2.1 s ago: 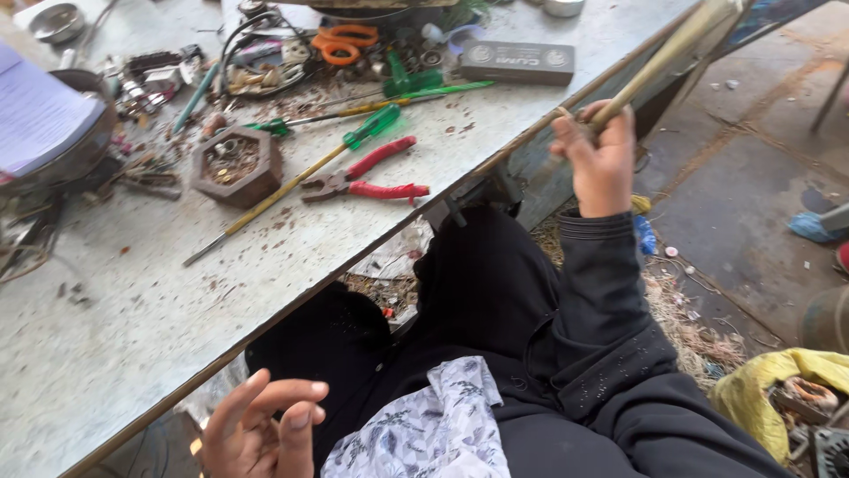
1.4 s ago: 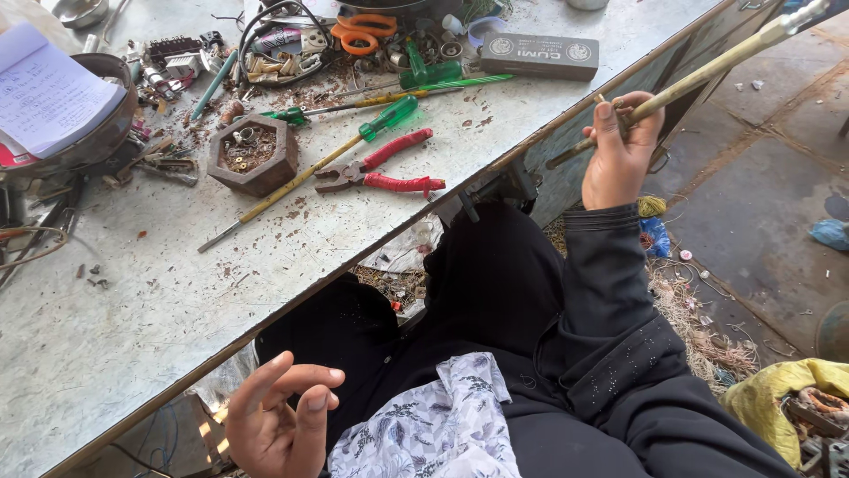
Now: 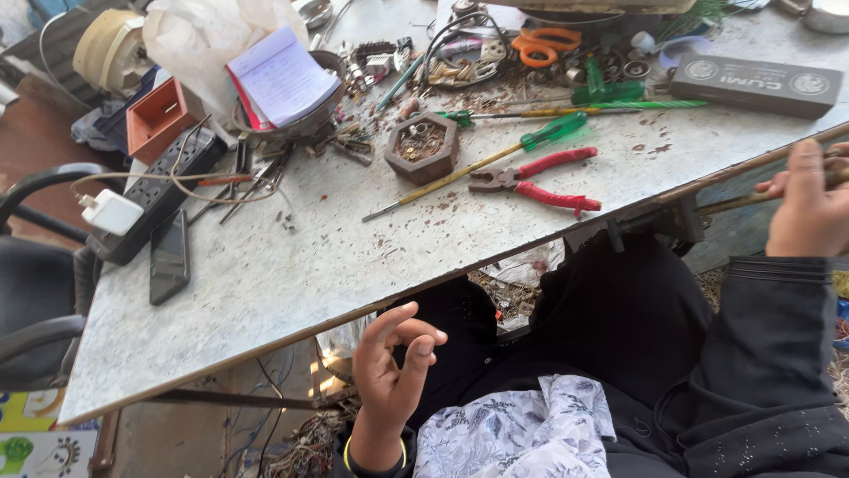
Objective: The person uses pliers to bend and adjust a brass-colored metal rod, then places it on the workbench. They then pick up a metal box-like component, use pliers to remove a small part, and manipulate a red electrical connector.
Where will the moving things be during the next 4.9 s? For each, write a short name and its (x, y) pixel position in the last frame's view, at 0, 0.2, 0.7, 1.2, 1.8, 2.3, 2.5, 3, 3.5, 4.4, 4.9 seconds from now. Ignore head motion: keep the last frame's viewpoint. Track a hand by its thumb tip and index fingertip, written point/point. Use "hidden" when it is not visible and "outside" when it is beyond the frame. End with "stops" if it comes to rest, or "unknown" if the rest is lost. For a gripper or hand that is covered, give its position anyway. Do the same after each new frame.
brass-colored pipe with valve: (816, 182) (828, 182) (775, 185) (831, 185) (789, 204) outside outside (744, 153) (746, 228) (600, 215) (583, 208)
left hand: (424, 339)/(410, 305) (400, 336)/(338, 296) (371, 313)/(276, 290) (401, 313)/(378, 296) (530, 334)/(537, 329) (538, 351)/(548, 345) (547, 371)/(557, 363) (531, 376)/(541, 364) (491, 363)/(499, 352) (451, 323)/(453, 309) (468, 466)/(480, 457)
right hand: (806, 159)/(799, 164) (799, 156)/(792, 159) (780, 156)/(742, 165) outside/(815, 173) outside outside/(830, 191) outside/(799, 174) (741, 166)/(740, 180) (710, 234)/(713, 211) (624, 237)/(564, 231) (625, 213)/(563, 233)

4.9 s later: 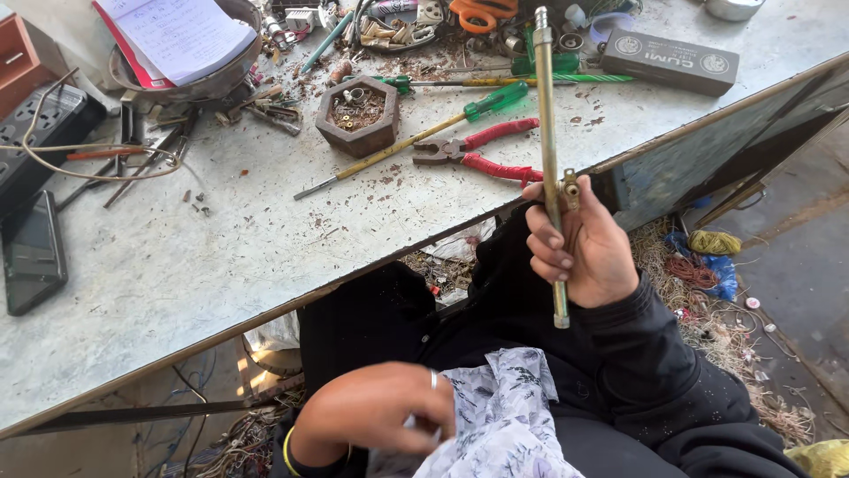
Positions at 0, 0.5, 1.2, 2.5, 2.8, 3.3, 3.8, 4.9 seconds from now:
brass-colored pipe with valve: (550, 170) (731, 171) (650, 244) (353, 161) (337, 171) (335, 189) (335, 206) (393, 180)
left hand: (437, 442)/(450, 432) (542, 449)/(552, 446) (445, 318)/(454, 291) (322, 151)/(347, 109) (294, 158)/(336, 119) (282, 183)/(326, 130) (278, 208)/(361, 134) (383, 193)/(410, 166)
right hand: (592, 176)/(530, 196) (782, 161)/(709, 156) (740, 180)/(665, 178) (509, 225)/(487, 218) (501, 234)/(479, 226) (489, 262)/(477, 239) (483, 260)/(481, 237) (467, 293)/(454, 278)

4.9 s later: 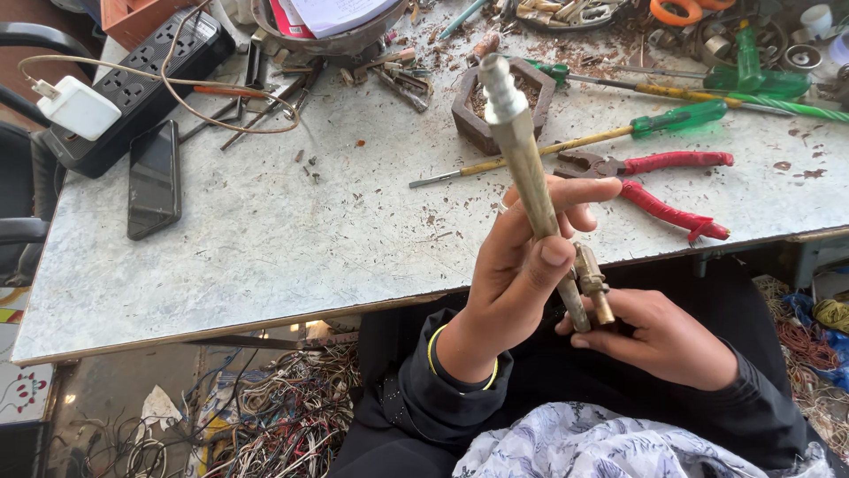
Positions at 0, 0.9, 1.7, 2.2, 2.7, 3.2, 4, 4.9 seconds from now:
brass-colored pipe with valve: (537, 206) (527, 206) (491, 250) (492, 248) (490, 284) (480, 196) (483, 78) (306, 171)
left hand: (562, 248)/(592, 212) (545, 241)/(564, 186) (480, 273)/(573, 216) (478, 269)/(566, 212) (380, 264)/(420, 227) (324, 268)/(363, 250) (432, 143)/(424, 101) (509, 156)/(503, 78)
right hand: (579, 342)/(565, 320) (588, 377)/(566, 360) (581, 325)/(582, 296) (585, 322)/(586, 292) (673, 276)/(639, 263) (765, 249)/(754, 217) (747, 259)/(772, 231) outside

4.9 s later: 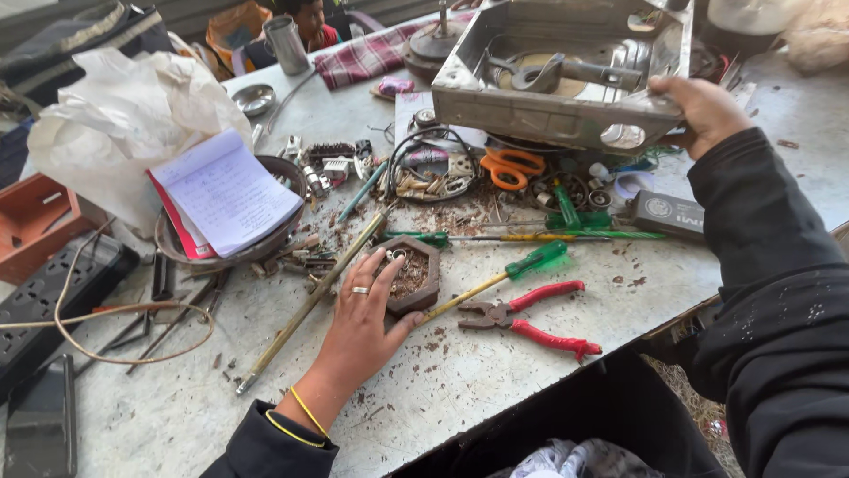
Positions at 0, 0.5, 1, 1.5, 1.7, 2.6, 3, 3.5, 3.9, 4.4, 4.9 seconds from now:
red-handled pliers: (517, 316) (517, 316) (517, 316) (517, 316) (517, 316) (531, 320) (556, 322) (586, 349) (589, 405) (535, 445) outside
steel gas stove body with burner: (564, 73) (532, 129) (519, 145) (430, 243) (409, 251) (378, 253) (385, 258) (373, 245) (382, 249) (397, 315) (419, 327)
left hand: (420, 318)/(397, 259) (414, 312)/(391, 256) (407, 302)/(376, 247) (255, 292)/(310, 250) (262, 285)/(287, 275) (237, 294)/(260, 289) (254, 287)/(275, 289) (258, 290)/(276, 289) (282, 313)/(278, 287) (366, 461)/(290, 384) outside/(302, 400)
right hand: (661, 74)/(652, 81) (638, 128)/(638, 104) (627, 157)/(625, 139) (578, 219)/(562, 182) (546, 219)/(531, 195) (541, 339)/(529, 306) (592, 336)/(574, 304) (610, 363)/(613, 341) (604, 425)/(589, 410) outside/(523, 444) outside

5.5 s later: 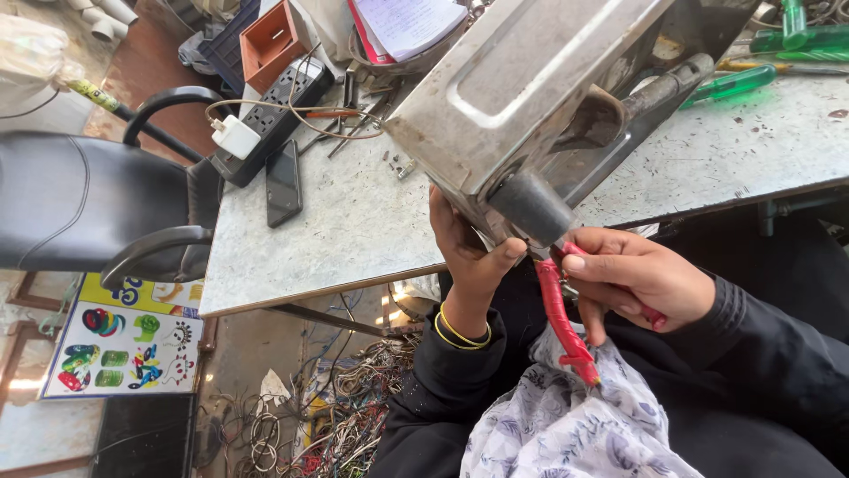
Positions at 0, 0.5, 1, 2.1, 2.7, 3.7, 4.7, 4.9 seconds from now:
red-handled pliers: (556, 266) (547, 256) (552, 264) (588, 269) (631, 282) (623, 281) (672, 200) (687, 175)
steel gas stove body with burner: (564, 93) (575, 79) (583, 84) (574, 90) (615, 85) (589, 97) (531, 36) (487, 83)
left hand: (522, 250)/(453, 172) (518, 238)/(449, 166) (524, 236)/(456, 169) (526, 241)/(460, 170) (542, 260)/(478, 177) (521, 270)/(495, 205) (509, 224)/(455, 186) (495, 224)/(438, 184)
right hand: (575, 254)/(563, 277) (600, 282)/(555, 272) (592, 271)/(523, 248) (631, 279)/(547, 258) (663, 284)/(568, 265) (583, 298)/(541, 253) (645, 232)/(615, 166) (703, 216)/(676, 168)

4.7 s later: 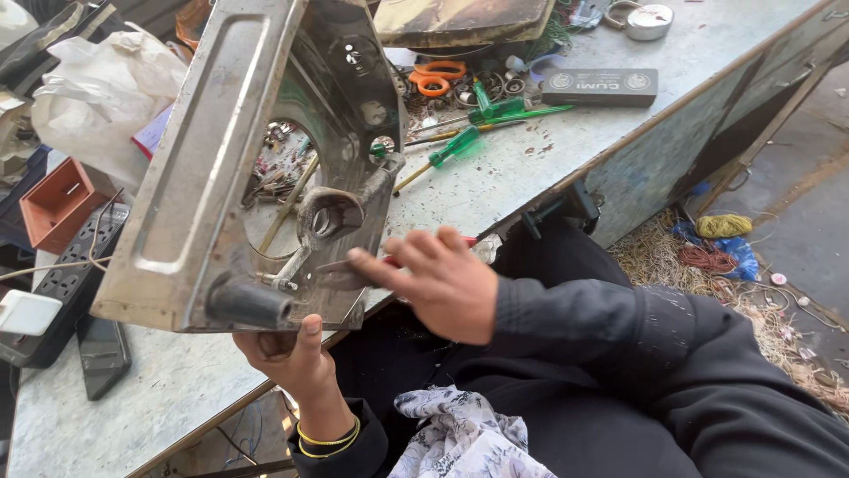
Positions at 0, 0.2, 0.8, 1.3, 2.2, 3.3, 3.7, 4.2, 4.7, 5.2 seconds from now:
red-handled pliers: (385, 264) (425, 229) (412, 211) (434, 193) (434, 193) (434, 193) (434, 193) (434, 193) (434, 193) hidden
steel gas stove body with burner: (265, 166) (247, 210) (256, 218) (275, 214) (282, 200) (283, 190) (292, 159) (271, 183) (301, 189) (321, 205)
left hand: (312, 318)/(254, 303) (303, 322)/(240, 306) (306, 336)/(237, 307) (322, 338)/(252, 308) (329, 336)/(263, 304) (330, 335)/(260, 309) (327, 331)/(262, 302) (255, 324)/(234, 294) (237, 292)/(252, 282) (242, 288)/(266, 275)
right hand: (412, 283)/(355, 247) (463, 250)/(428, 222) (412, 221)/(411, 209) (306, 322)/(275, 290) (326, 315)/(294, 280) (324, 316)/(291, 284) (325, 299)/(296, 262) (360, 288)/(309, 264) (357, 236)/(328, 225) (280, 274)/(281, 254)

